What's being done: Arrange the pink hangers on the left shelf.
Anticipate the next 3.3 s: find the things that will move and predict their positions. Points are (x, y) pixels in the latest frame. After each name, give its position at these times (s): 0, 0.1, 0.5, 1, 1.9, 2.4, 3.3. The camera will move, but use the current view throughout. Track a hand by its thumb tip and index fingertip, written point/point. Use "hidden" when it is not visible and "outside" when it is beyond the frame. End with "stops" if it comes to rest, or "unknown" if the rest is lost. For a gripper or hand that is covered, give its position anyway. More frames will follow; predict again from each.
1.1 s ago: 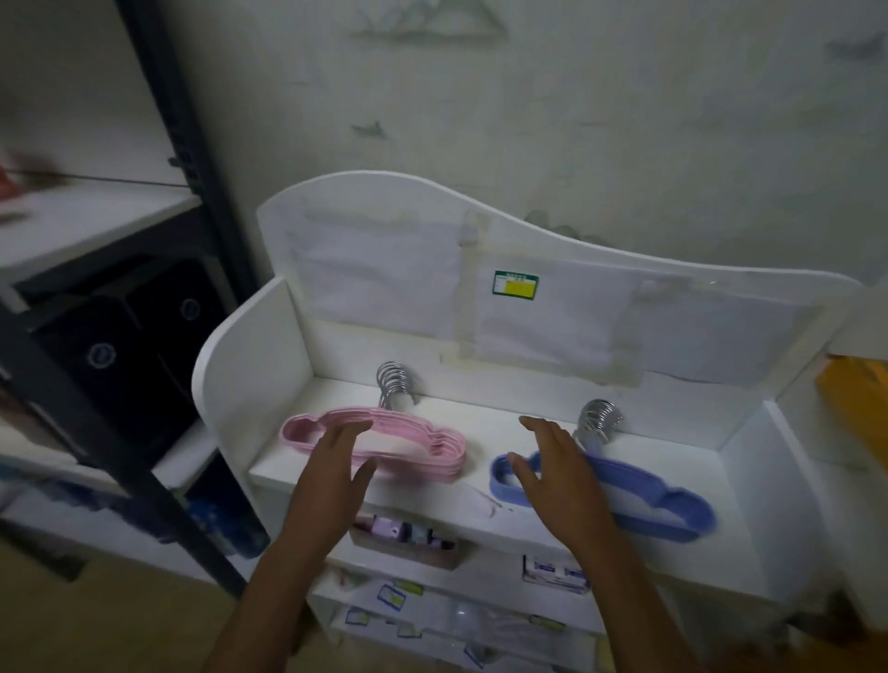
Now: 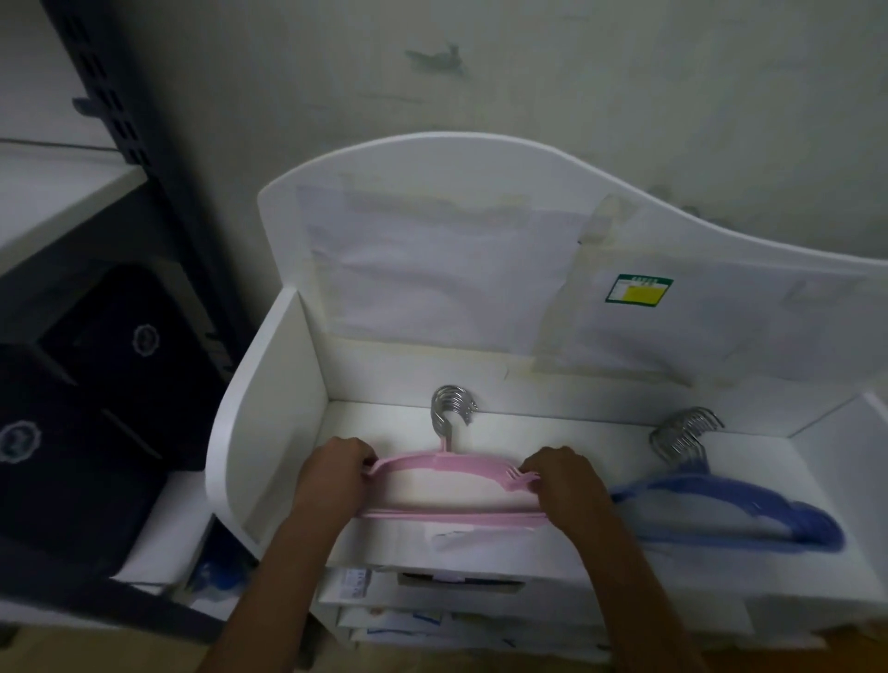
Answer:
left hand: (360, 475)/(376, 465) (362, 474)/(374, 466) (354, 477)/(371, 467) (345, 472)/(367, 462) (332, 477)/(337, 469) (329, 473)/(332, 467) (394, 458)/(397, 455)
right hand: (537, 484)/(532, 489) (536, 485)/(528, 486) (538, 483)/(539, 483) (533, 485)/(523, 480) (544, 482)/(538, 474) (550, 488)/(548, 483) (497, 465)/(488, 456)

